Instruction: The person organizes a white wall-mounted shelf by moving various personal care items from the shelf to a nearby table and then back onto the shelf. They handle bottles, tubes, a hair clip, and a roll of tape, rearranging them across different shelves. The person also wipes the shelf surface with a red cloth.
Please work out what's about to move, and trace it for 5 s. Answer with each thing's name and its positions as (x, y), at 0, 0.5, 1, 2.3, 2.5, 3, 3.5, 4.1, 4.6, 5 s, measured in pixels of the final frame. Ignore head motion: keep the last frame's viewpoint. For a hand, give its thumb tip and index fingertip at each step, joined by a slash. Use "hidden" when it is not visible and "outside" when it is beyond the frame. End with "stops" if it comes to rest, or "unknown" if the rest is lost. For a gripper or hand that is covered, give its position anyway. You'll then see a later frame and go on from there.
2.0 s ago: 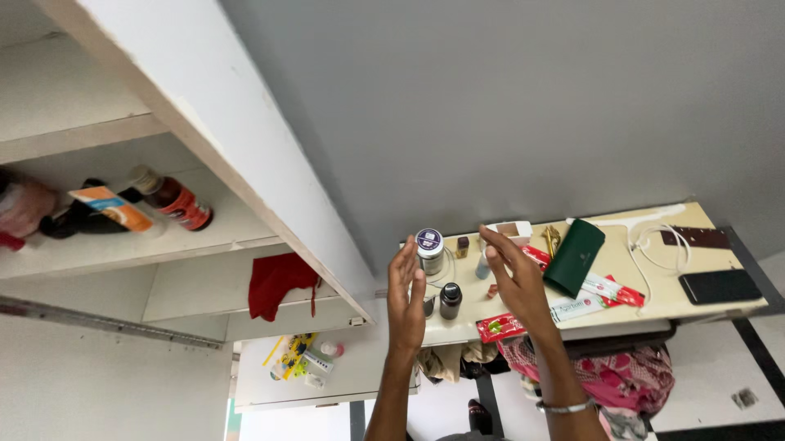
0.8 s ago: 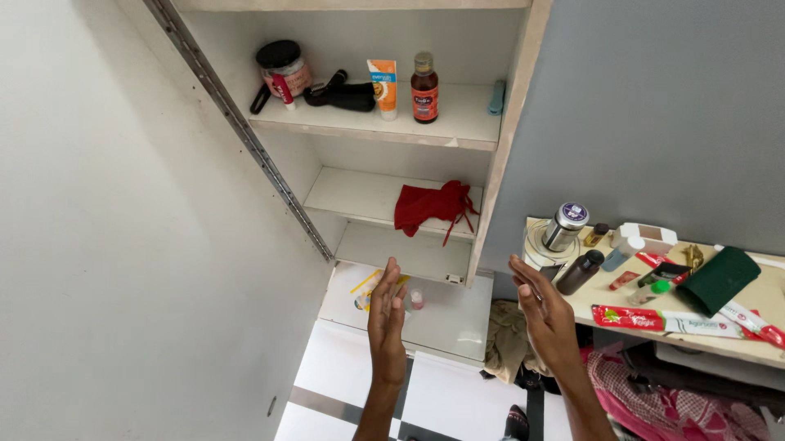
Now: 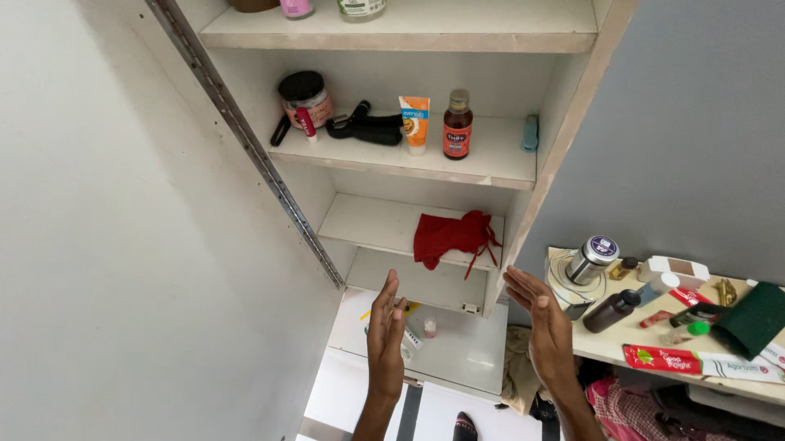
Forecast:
small brown bottle with red label: (457, 127) (457, 127) (457, 127) (459, 136) (463, 137) (468, 149) (489, 218) (584, 353) (651, 394) (651, 362)
left hand: (398, 311)/(396, 279) (405, 262)/(404, 236) (393, 232)/(402, 212) (397, 240)/(407, 214) (395, 241)/(404, 216) (392, 243)/(404, 221) (434, 281)/(450, 262) (531, 359)/(546, 340) (593, 397)/(600, 378) (587, 382)/(593, 362)
right hand: (543, 295)/(516, 274) (516, 248)/(506, 238) (479, 190)/(486, 174) (446, 144)/(467, 97) (452, 145)/(473, 103) (455, 159)/(496, 110) (469, 230)/(524, 189) (565, 361)/(603, 341) (635, 401)/(668, 384) (636, 369)/(666, 357)

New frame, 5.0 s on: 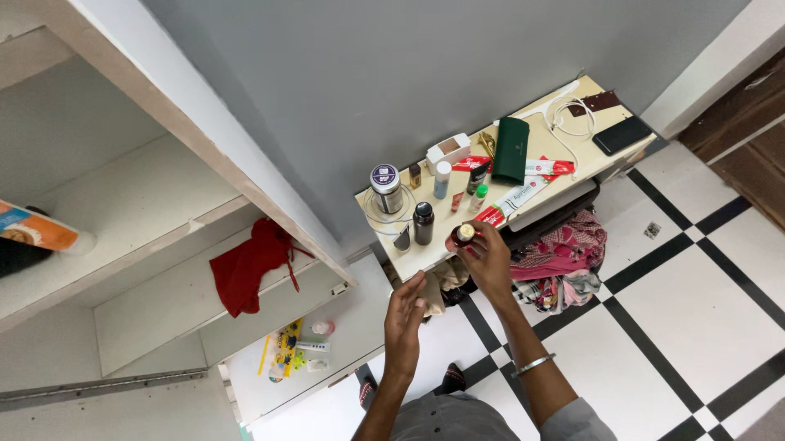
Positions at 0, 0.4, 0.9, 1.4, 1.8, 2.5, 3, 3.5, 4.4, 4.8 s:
small brown bottle with red label: (461, 236) (454, 223) (448, 220) stops
left hand: (423, 302)/(420, 279) (411, 293)/(408, 270) (401, 288)/(396, 268) (392, 290)/(387, 270) (386, 303)/(377, 281) (281, 338)/(274, 312) (228, 353)/(221, 324) (208, 350)/(205, 317) (225, 346)/(222, 315) (239, 345)/(238, 316)
right hand: (457, 249)/(466, 224) (449, 232)/(457, 211) (446, 233)/(454, 208) (460, 247)/(465, 225) (457, 265)/(451, 249) (358, 289)/(351, 273) (258, 265)/(256, 237) (180, 214)/(183, 195) (160, 210)/(170, 185) (158, 200)/(181, 161)

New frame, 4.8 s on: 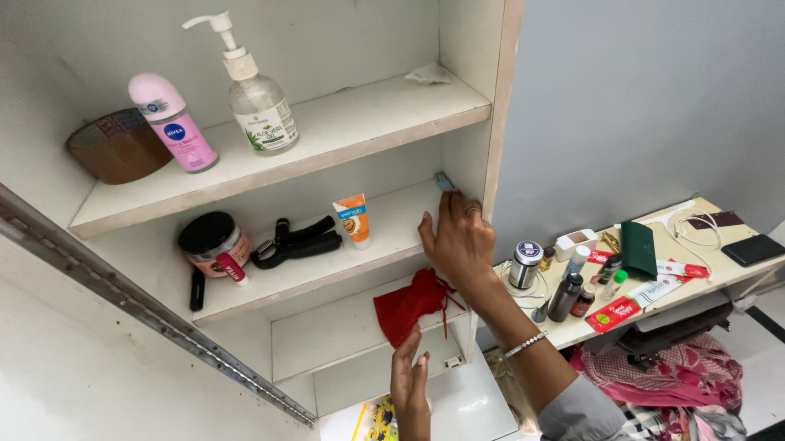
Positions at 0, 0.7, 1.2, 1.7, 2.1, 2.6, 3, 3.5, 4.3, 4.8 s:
light blue nail clipper: (445, 185) (441, 202) (435, 229) (487, 286) (531, 326) (553, 344) (552, 348) (541, 341) (535, 334) (536, 331)
left hand: (423, 357)/(417, 334) (434, 364)/(430, 342) (441, 370)/(438, 347) (461, 374)/(460, 353) (482, 369)/(479, 351) (504, 373)/(501, 355) (510, 378)/(506, 360) (506, 377)/(499, 359) (499, 379)/(491, 361) (494, 380)/(488, 361)
right hand: (428, 215)/(450, 193) (435, 221)/(445, 209) (455, 245)/(450, 230) (505, 307)/(509, 288) (548, 345)/(551, 328) (569, 365)/(571, 348) (568, 365)/(568, 350) (556, 351)/(557, 339) (549, 349)/(543, 337) (550, 348)/(543, 335)

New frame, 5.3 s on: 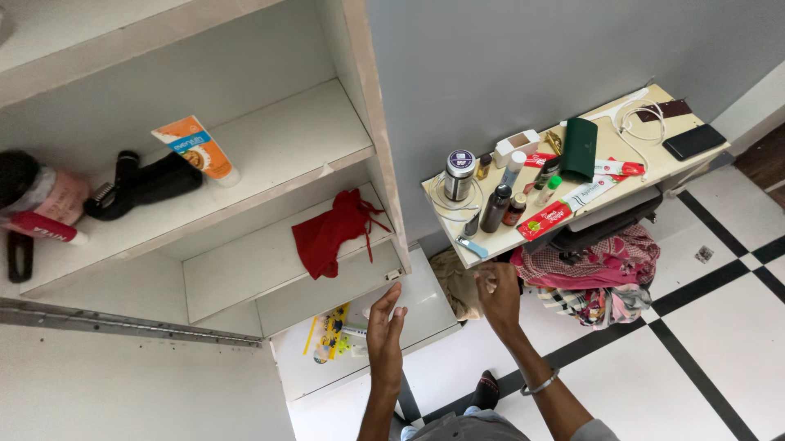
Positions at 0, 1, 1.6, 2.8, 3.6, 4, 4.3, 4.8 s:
orange and blue face wash tube: (198, 149) (198, 149) (198, 149) (198, 149) (209, 158) (235, 162) (272, 192) (349, 229)
left hand: (400, 309)/(398, 289) (317, 327)/(309, 301) (260, 333)/(248, 302) (199, 355)/(186, 320) (224, 349)/(215, 316) (257, 334)/(248, 302) (275, 327)/(265, 295) (321, 318)/(315, 287)
right hand: (476, 275)/(483, 267) (399, 278)/(394, 265) (347, 254)/(344, 236) (203, 182)/(175, 108) (208, 165)/(184, 123) (230, 169)/(225, 127) (266, 204)/(276, 161) (345, 240)/(352, 213)

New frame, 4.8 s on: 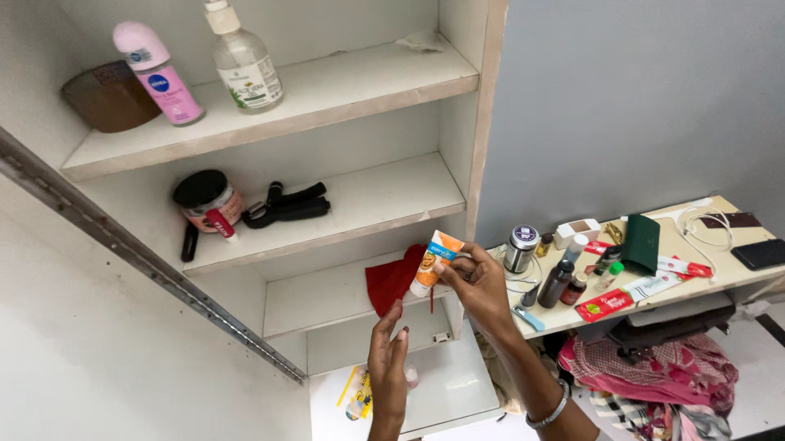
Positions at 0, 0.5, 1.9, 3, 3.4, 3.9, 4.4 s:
orange and blue face wash tube: (435, 262) (474, 291) (649, 341) (673, 291) (678, 266) (708, 247) (691, 240)
left hand: (403, 332)/(398, 307) (432, 337)/(430, 315) (601, 349)/(596, 332) (632, 301)/(629, 289) (646, 278)/(642, 271) (679, 264)/(669, 258) (670, 256)/(661, 251)
right hand: (437, 267)/(442, 248) (477, 295)/(479, 282) (638, 344)/(632, 338) (660, 293)/(656, 288) (670, 271)/(661, 266) (693, 250)/(687, 248) (675, 244)/(666, 238)

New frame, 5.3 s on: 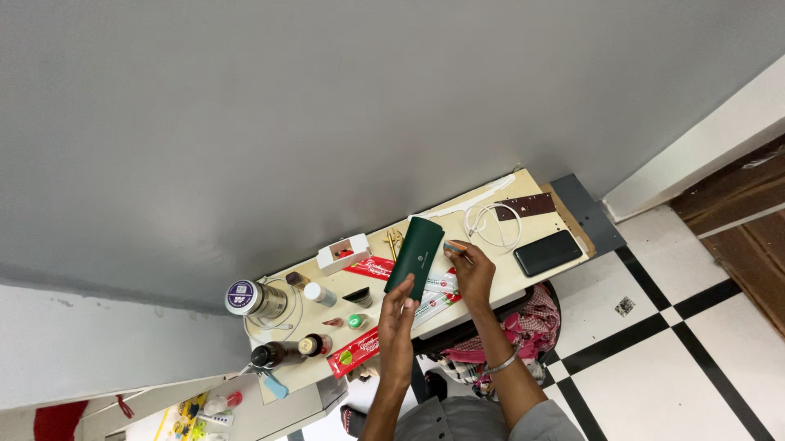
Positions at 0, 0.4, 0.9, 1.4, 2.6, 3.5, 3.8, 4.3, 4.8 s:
left hand: (409, 300)/(411, 281) (406, 302)/(407, 283) (401, 312)/(396, 289) (383, 335)/(373, 308) outside outside outside outside outside
right hand: (448, 254)/(452, 243) (445, 253)/(454, 235) (457, 257)/(469, 237) (474, 281)/(457, 263) (292, 436)/(277, 408) outside outside outside outside

